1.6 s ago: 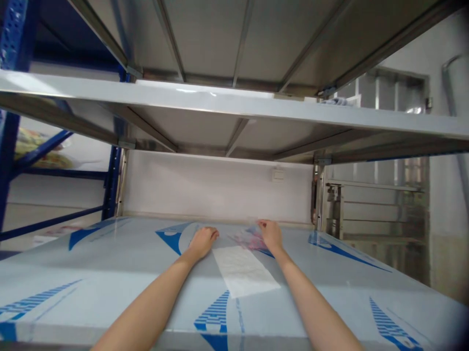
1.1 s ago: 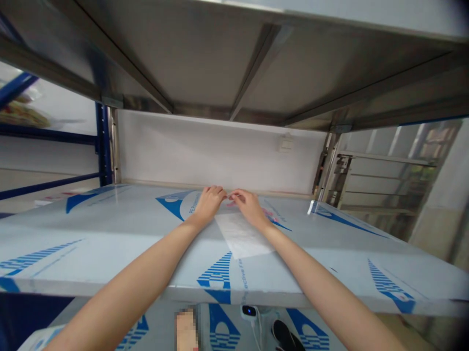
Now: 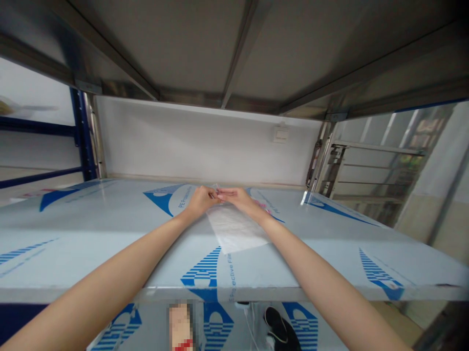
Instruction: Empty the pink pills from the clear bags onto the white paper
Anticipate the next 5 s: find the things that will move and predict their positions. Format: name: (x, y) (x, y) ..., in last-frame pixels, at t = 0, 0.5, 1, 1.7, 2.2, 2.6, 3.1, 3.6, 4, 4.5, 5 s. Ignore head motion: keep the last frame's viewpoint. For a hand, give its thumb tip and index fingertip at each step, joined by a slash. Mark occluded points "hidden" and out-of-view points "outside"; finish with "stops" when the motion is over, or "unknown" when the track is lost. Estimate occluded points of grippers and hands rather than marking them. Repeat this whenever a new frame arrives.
small clear zip bag: (218, 195) (219, 197) (224, 197) (222, 200) (223, 199) (226, 199) (226, 198) (221, 193) (217, 197) (216, 202) (216, 202)
left hand: (222, 200)/(217, 203) (224, 201)/(218, 205) (223, 200)/(225, 206) (220, 196)/(219, 203) (222, 200)/(220, 207) (221, 200)/(218, 208) (223, 198)/(218, 207) (211, 190)/(210, 193) (209, 193)/(207, 196) (211, 195)/(209, 197) (210, 203)/(212, 196)
right hand: (216, 197)/(214, 193) (216, 196)/(212, 195) (220, 195)/(219, 199) (217, 200)/(214, 201) (224, 201)/(220, 206) (230, 196)/(226, 194) (232, 196)/(224, 193) (230, 194)/(226, 193) (227, 201)/(223, 195) (227, 207)/(227, 205) (228, 207)/(226, 206)

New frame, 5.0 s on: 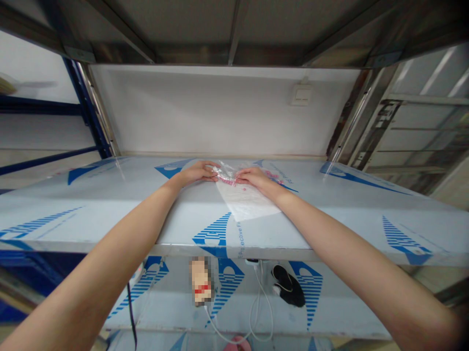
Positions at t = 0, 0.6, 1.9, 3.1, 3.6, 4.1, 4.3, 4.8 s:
small clear zip bag: (226, 174) (226, 172) (225, 169) (226, 171) (226, 168) (226, 169) (225, 168) (226, 161)
left hand: (219, 174)/(221, 168) (219, 168)/(221, 164) (221, 173)/(221, 173) (226, 175)/(221, 180) (226, 176)/(224, 180) (226, 177)/(223, 181) (230, 179)/(223, 184) (225, 176)/(223, 178)

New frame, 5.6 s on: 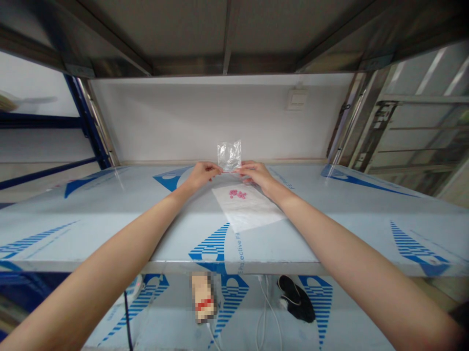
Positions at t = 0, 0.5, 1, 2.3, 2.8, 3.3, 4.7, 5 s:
small clear zip bag: (229, 157) (227, 158) (228, 162) (199, 184) (203, 183) (204, 184) hidden hidden
small clear zip bag: hidden hidden hidden (261, 177) (261, 177) hidden (226, 178) (229, 178)
left hand: (221, 171)/(222, 174) (227, 174)/(227, 176) (230, 176)/(226, 179) (199, 180)/(192, 172) (203, 181)/(202, 175) (206, 173)/(203, 168) (229, 180)/(226, 185) (228, 181)/(229, 185)
right hand: (235, 171)/(235, 171) (231, 172)/(231, 170) (229, 176)/(231, 176) (265, 167)/(265, 157) (272, 176)/(271, 177) unknown

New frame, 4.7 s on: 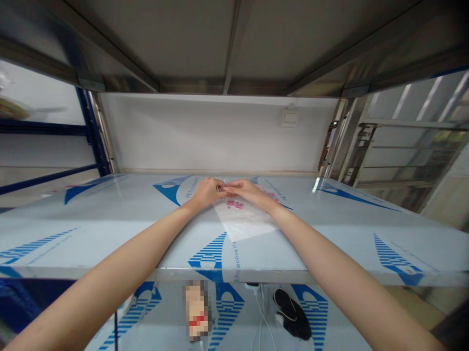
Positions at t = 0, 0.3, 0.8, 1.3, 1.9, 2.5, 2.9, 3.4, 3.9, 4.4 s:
left hand: (227, 191)/(224, 195) (226, 191)/(227, 196) (221, 186)/(221, 191) (226, 181)/(221, 170) (217, 184)/(216, 183) (217, 183)/(216, 183) (214, 182)/(217, 183) (211, 185)/(212, 186) (213, 185)/(211, 187) (213, 185)/(214, 181)
right hand: (224, 189)/(221, 192) (227, 189)/(224, 193) (235, 186)/(231, 190) (234, 182)/(230, 185) (232, 189)/(229, 189) (232, 192)/(229, 193) stops

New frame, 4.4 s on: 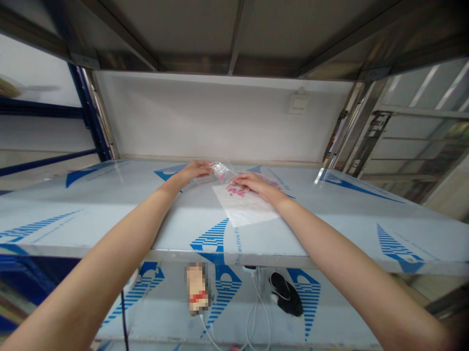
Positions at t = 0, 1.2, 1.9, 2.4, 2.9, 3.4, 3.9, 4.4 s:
small clear zip bag: (222, 173) (223, 170) (224, 170) (226, 164) (226, 162) (224, 160) (230, 159) (228, 161)
left hand: (215, 172)/(216, 168) (221, 177)/(219, 182) (222, 183)/(221, 185) (223, 178)/(221, 180) (222, 177)/(219, 179) (226, 171)/(223, 175) stops
right hand: (235, 182)/(231, 183) (234, 184)/(229, 184) (235, 181)/(230, 181) (234, 176)/(232, 176) (235, 174)/(235, 175) (234, 171)/(234, 172) stops

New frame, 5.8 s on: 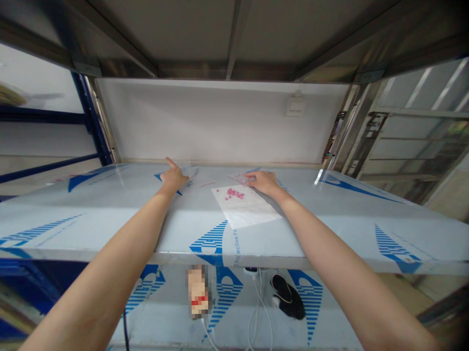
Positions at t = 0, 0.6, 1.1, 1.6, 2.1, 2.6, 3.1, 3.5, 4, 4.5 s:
small clear zip bag: (188, 173) (188, 176) (191, 177) (205, 180) hidden hidden hidden hidden hidden hidden
small clear zip bag: (244, 179) (246, 179) (253, 173) (244, 169) (229, 172) (223, 171) (228, 177) (230, 178) (232, 176) (234, 175)
left hand: (193, 177)/(172, 158) (182, 173)/(166, 162) (191, 178)/(190, 175) (207, 171)/(204, 158) (225, 176)/(224, 179) (231, 172)/(225, 175) (225, 174)/(225, 177) (225, 172)/(226, 176) (226, 174)/(224, 178) (232, 174)/(229, 172)
right hand: (248, 183)/(244, 177) (245, 179)/(245, 179) (257, 165)/(255, 165) (246, 164)/(245, 164) (232, 172)/(231, 171) (224, 182)/(223, 179) (224, 178)/(224, 179) (225, 176)/(225, 178) (228, 176)/(224, 167) (229, 172)/(228, 172)

